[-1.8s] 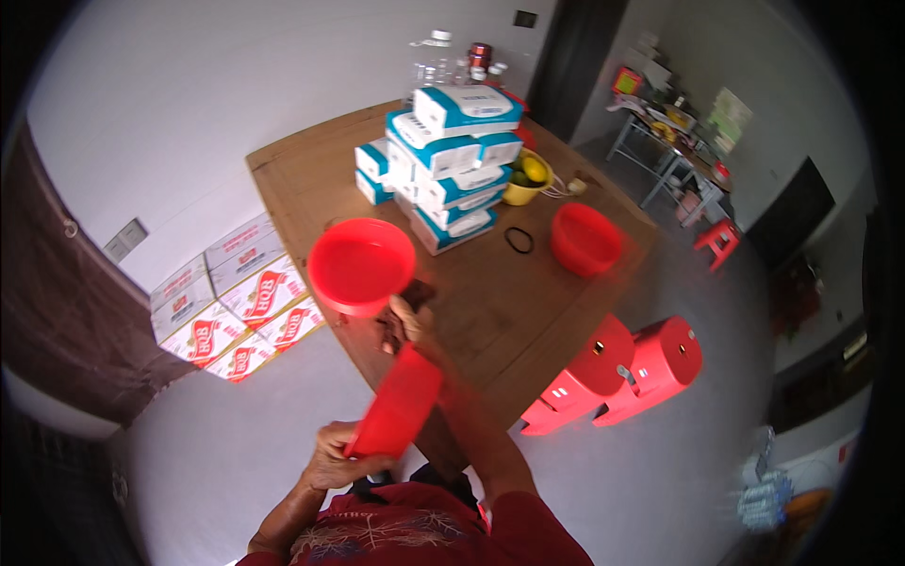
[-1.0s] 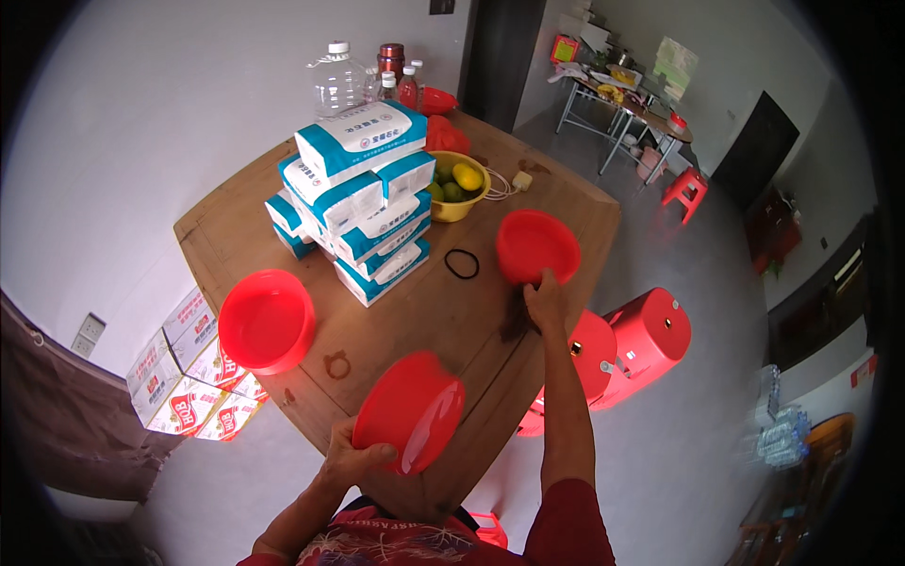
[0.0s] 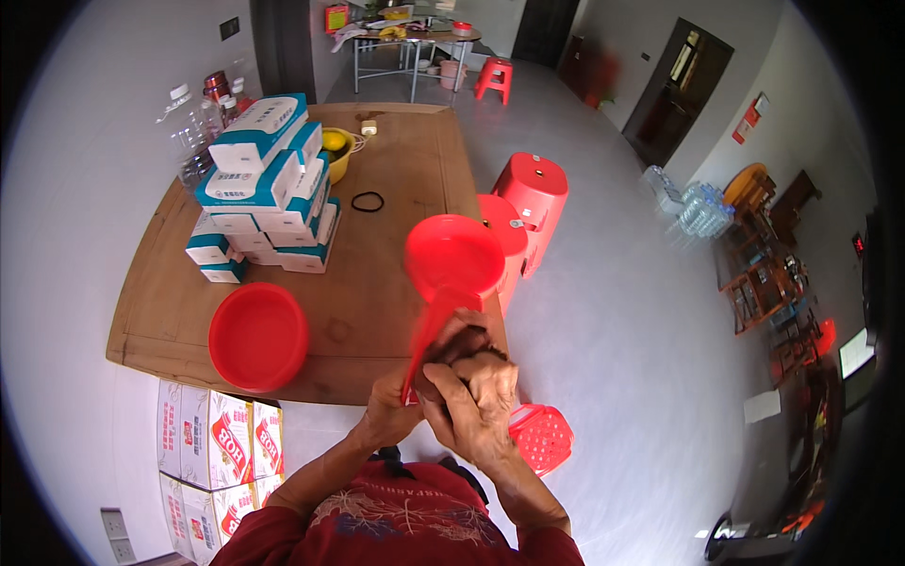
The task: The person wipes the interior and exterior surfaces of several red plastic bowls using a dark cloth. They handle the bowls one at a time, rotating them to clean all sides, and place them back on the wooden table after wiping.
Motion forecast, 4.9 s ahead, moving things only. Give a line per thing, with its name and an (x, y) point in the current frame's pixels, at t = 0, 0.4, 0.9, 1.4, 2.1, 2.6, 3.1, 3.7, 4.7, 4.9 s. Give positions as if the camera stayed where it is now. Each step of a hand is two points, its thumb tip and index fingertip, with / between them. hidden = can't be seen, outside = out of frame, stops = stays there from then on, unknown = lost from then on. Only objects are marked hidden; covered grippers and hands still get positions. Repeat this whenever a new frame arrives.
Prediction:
red plastic bowl: (431, 340) (497, 418) (558, 487) (478, 451) (408, 384) (421, 362) (383, 345) (381, 325) (379, 317) (379, 343)
dark brown cloth: (458, 344) (543, 379) (607, 452) (524, 416) (432, 338) (476, 326) (436, 322) (387, 362) (389, 359) (386, 328)
left hand: (444, 403)/(443, 376) (500, 466)/(506, 446) (531, 533)/(539, 521) (478, 496)/(482, 464) (429, 426)/(425, 403) (419, 424)/(406, 382) (398, 412)/(384, 360) (369, 371)/(342, 331) (346, 344)/(376, 331) (374, 374)/(396, 380)
right hand: (443, 384)/(446, 364) (530, 405)/(543, 386) (601, 460)/(606, 449) (499, 432)/(515, 413) (425, 367)/(429, 340) (487, 317)/(479, 296) (429, 346)/(432, 318) (364, 394)/(348, 384) (384, 384)/(372, 367) (396, 359)/(382, 333)

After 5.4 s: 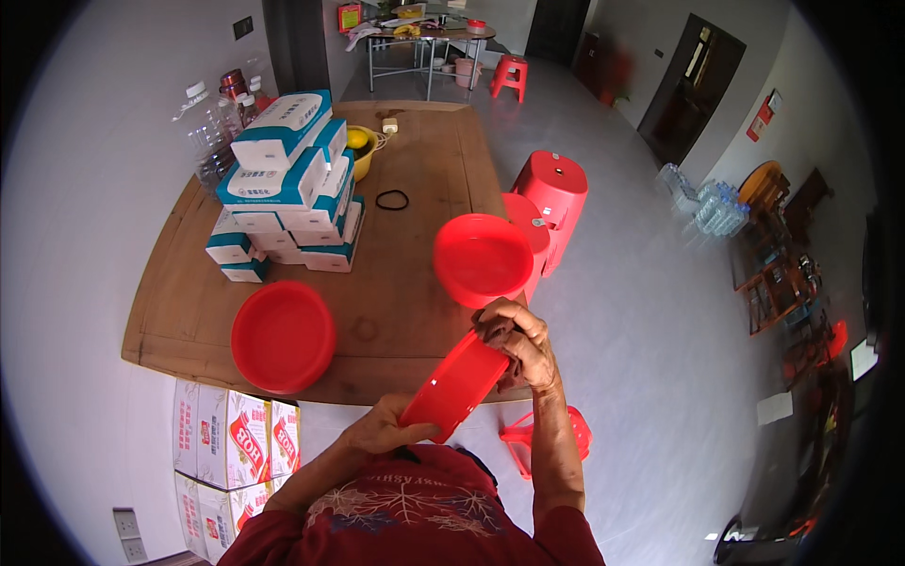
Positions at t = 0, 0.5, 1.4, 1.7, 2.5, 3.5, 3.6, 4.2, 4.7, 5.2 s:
red plastic bowl: (455, 385) (423, 394) (421, 376) (407, 351) (423, 359) (431, 378) (429, 368) (417, 318) (287, 303) (281, 329)
dark brown cloth: (496, 337) (432, 362) (477, 325) (484, 339) (398, 363) (452, 317) (468, 309) (438, 332) (429, 361) (484, 338)
left hand: (434, 430)/(444, 420) (435, 441)/(438, 402) (412, 445)/(405, 391) (363, 403)/(371, 341) (392, 394)/(399, 346) (401, 379)/(415, 403) (393, 373)/(412, 390) (401, 343)/(423, 344) (335, 346)/(323, 331) (323, 355)/(313, 350)
right hand: (503, 341)/(485, 315) (454, 381)/(430, 359) (475, 336)/(469, 304) (492, 342)/(490, 318) (404, 392)/(388, 371) (467, 333)/(453, 312) (480, 320)/(469, 299) (438, 365)/(429, 341) (430, 373)/(420, 364) (507, 352)/(493, 332)

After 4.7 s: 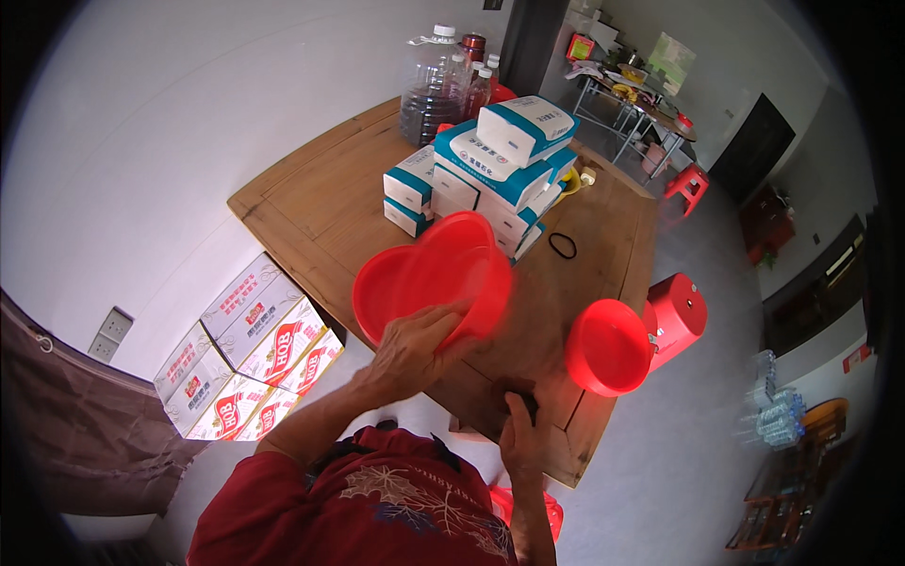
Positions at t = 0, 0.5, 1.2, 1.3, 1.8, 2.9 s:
red plastic bowl: (452, 280) (412, 290) stops
dark brown cloth: (518, 402) (567, 410) stops
red plastic bowl: (611, 347) (611, 347) (615, 344) (612, 343) (609, 336) (544, 378)
left hand: (469, 345)/(465, 324) (434, 337)/(427, 327) (573, 374)/(585, 363) (574, 373)/(583, 367) (577, 364)/(585, 358) (518, 402)/(529, 392)
right hand: (509, 411)/(509, 399) (575, 433)/(578, 410) (560, 429)/(573, 412) (557, 427)/(572, 412) (556, 425)/(569, 410) (532, 425)/(550, 419)

